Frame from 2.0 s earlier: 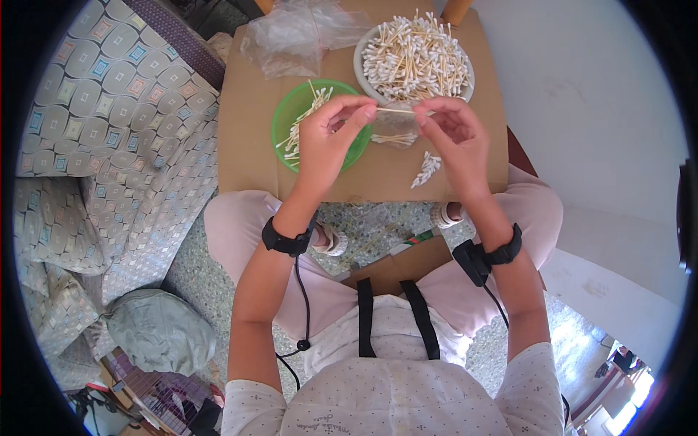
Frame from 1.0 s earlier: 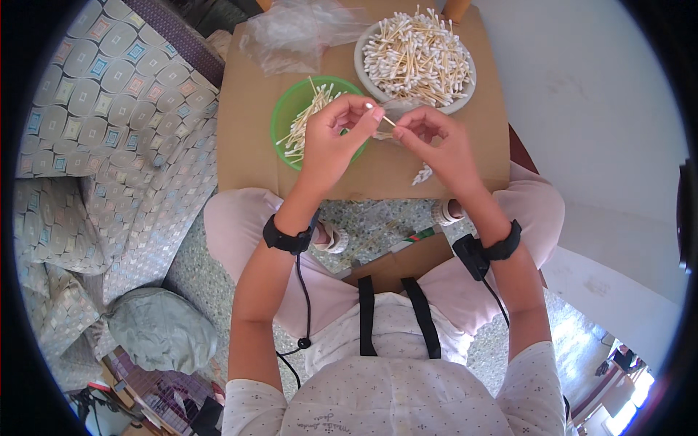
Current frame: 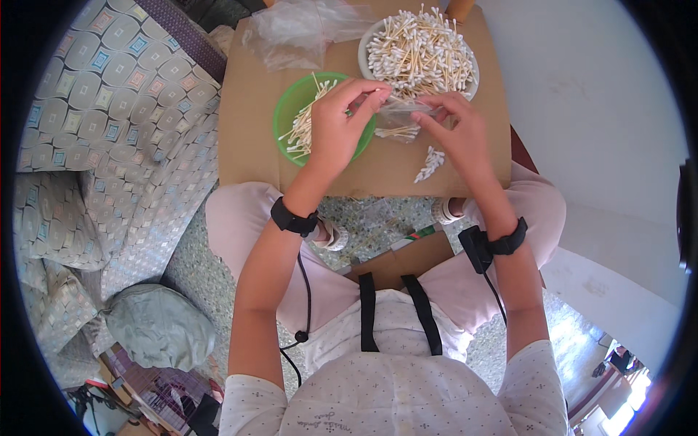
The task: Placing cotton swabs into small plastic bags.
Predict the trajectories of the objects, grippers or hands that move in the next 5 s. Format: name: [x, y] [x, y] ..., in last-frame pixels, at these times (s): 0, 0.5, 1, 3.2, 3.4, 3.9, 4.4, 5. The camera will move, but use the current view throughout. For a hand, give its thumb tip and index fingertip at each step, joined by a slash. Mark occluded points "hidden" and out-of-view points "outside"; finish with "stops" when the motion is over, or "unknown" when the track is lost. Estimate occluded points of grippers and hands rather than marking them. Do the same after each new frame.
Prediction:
small clear plastic bag: [399, 119] [400, 113] [392, 84] [394, 98] [396, 99] [395, 96] [391, 114] [398, 109]
wooden cotton swab: [401, 100] [391, 92] [379, 79] hidden hidden hidden hidden hidden
left hand: [381, 95]/[383, 88] [403, 101]/[406, 76] [365, 80]/[364, 64] [387, 103]/[393, 97] [385, 105]/[394, 99] [384, 104]/[381, 82] [365, 109]/[368, 85] [384, 124]/[391, 95]
right hand: [415, 119]/[423, 101] [413, 113]/[415, 101] [411, 115]/[414, 94] [421, 109]/[407, 110] [417, 115]/[406, 121] [434, 99]/[425, 96] [450, 94]/[442, 89] [440, 92]/[443, 85]

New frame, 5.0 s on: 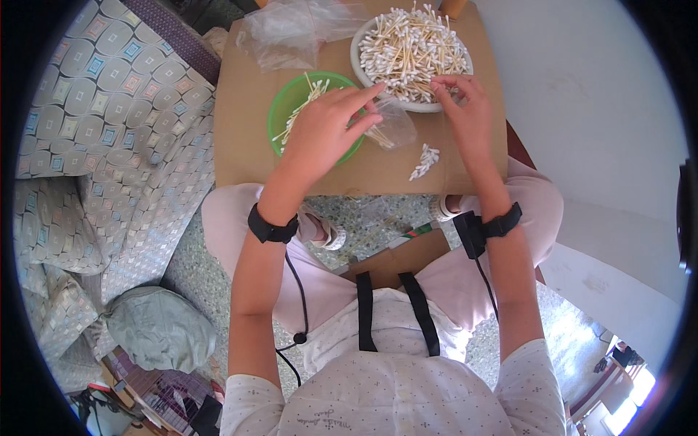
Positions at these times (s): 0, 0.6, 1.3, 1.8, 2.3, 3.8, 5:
wooden cotton swab: hidden hidden [414, 121] [406, 122] [382, 119] [398, 115] [356, 81]
left hand: [378, 122]/[384, 93] [399, 117]/[404, 81] [401, 142]/[403, 126] [397, 137]/[400, 137] [376, 118]/[374, 115] [386, 126]/[387, 115] [345, 83]/[345, 83]
right hand: [434, 89]/[437, 82] [435, 87]/[440, 75] [436, 105]/[457, 70] [415, 115]/[402, 101] [388, 138]/[389, 126] [410, 123]/[409, 109] [429, 96]/[427, 85]

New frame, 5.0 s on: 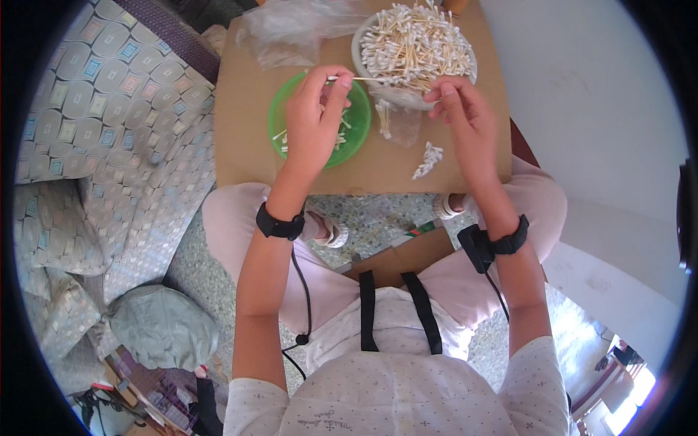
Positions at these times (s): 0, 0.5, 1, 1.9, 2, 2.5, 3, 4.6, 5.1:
wooden cotton swab: [359, 78] [386, 94] [375, 93] [395, 108] [395, 108] [390, 116] hidden hidden hidden
left hand: [348, 81]/[347, 80] [373, 93]/[370, 89] [367, 89]/[362, 87] [377, 107]/[374, 99] [378, 107]/[375, 100] [383, 112]/[382, 103] [374, 106]/[375, 101] [390, 104]/[388, 60] [381, 99]/[378, 71]
right hand: [433, 94]/[431, 83] [411, 113]/[418, 98] [411, 112]/[415, 99] [408, 114]/[411, 100] [408, 113]/[411, 100] [409, 112]/[412, 99] [407, 113]/[411, 99] [432, 91]/[437, 74] [440, 83]/[444, 76]

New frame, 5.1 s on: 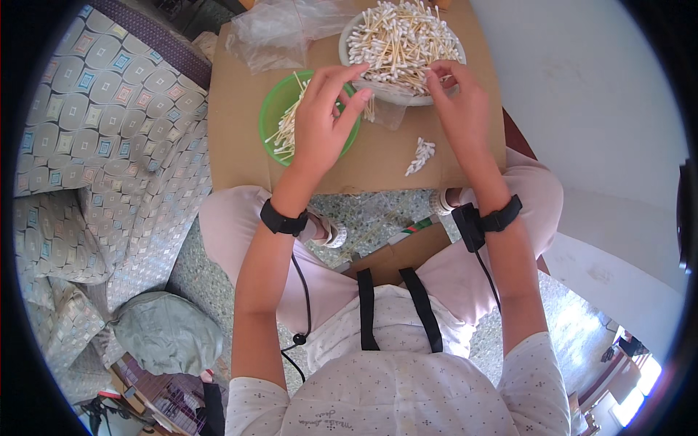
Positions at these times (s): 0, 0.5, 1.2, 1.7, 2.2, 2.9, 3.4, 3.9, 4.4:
wooden cotton swab: hidden [393, 107] [393, 104] [382, 103] [384, 92] [376, 92] [379, 91] [362, 84] [362, 92]
left hand: [369, 96]/[365, 69] [373, 105]/[377, 91] [386, 117]/[383, 109] [368, 106]/[366, 96] [370, 101]/[371, 93] [357, 91]/[357, 84] [359, 94]/[358, 85] [339, 84]/[339, 78] [345, 89]/[344, 84]
right hand: [430, 78]/[433, 70] [410, 103]/[415, 98] [392, 106]/[393, 99] [389, 112]/[391, 103] [406, 95]/[402, 86] [399, 106]/[394, 96] [403, 103]/[398, 88] [391, 108]/[394, 84] [393, 107]/[397, 97]

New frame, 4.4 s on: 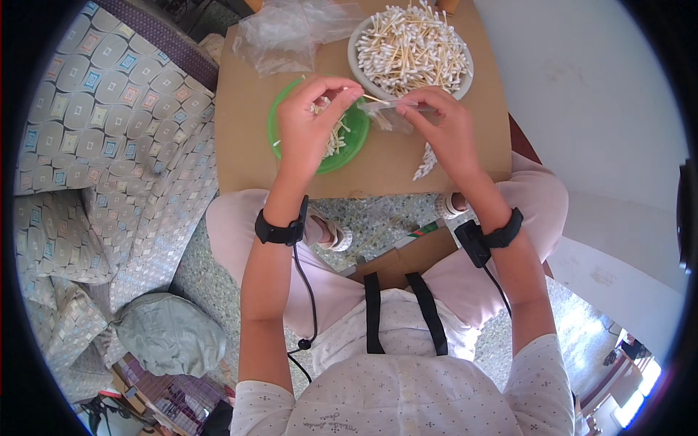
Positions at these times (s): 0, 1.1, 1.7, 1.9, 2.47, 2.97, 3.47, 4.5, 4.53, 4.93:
left hand: [354, 94]/[353, 89] [377, 112]/[379, 102] [371, 109]/[377, 99] [377, 114]/[386, 103] [381, 113]/[393, 93] [371, 111]/[383, 97] [387, 118]/[393, 95] [396, 131]/[402, 117] [397, 130]/[402, 117] [405, 133]/[410, 126]
right hand: [401, 112]/[405, 102] [397, 113]/[402, 101] [414, 95]/[419, 82] [420, 96]/[430, 74] [428, 89]/[431, 84] [475, 76]/[482, 57] [450, 74]/[453, 59] [418, 108]/[420, 94] [414, 112]/[414, 98] [408, 115]/[405, 100]

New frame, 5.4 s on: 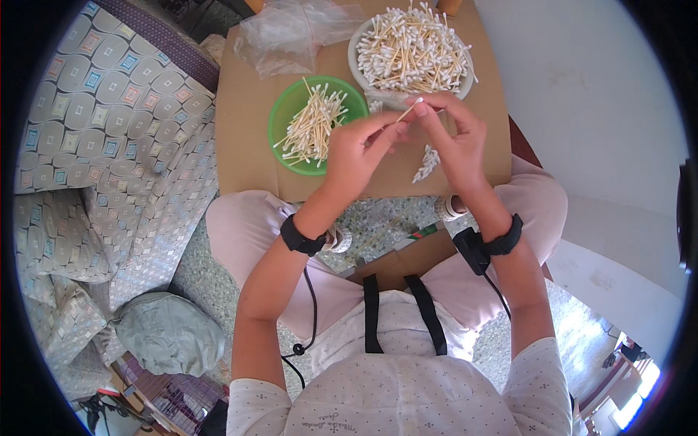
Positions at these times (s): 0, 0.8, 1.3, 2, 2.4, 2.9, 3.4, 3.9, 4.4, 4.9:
small clear plastic bag: [386, 106] [386, 106] [386, 106] [386, 106] [392, 115] [399, 123] stops
wooden cotton swab: [402, 116] [385, 115] [387, 107] [382, 102] [379, 89] [389, 115] [384, 100] [389, 109] [379, 100] [391, 120]
left hand: [400, 129]/[405, 120] [380, 116]/[383, 113] [371, 108]/[377, 106] [366, 100]/[373, 95] [361, 89]/[364, 84] [382, 109]/[378, 100] [364, 96]/[367, 90] [372, 100]/[371, 94] [365, 97]/[365, 92] [386, 115]/[389, 104]
right hand: [416, 111]/[412, 102] [393, 131]/[395, 122] [405, 119]/[405, 107] [406, 117]/[405, 101] [413, 107]/[415, 90] [412, 107]/[416, 99] [411, 109]/[415, 96] [404, 116]/[407, 94] stops

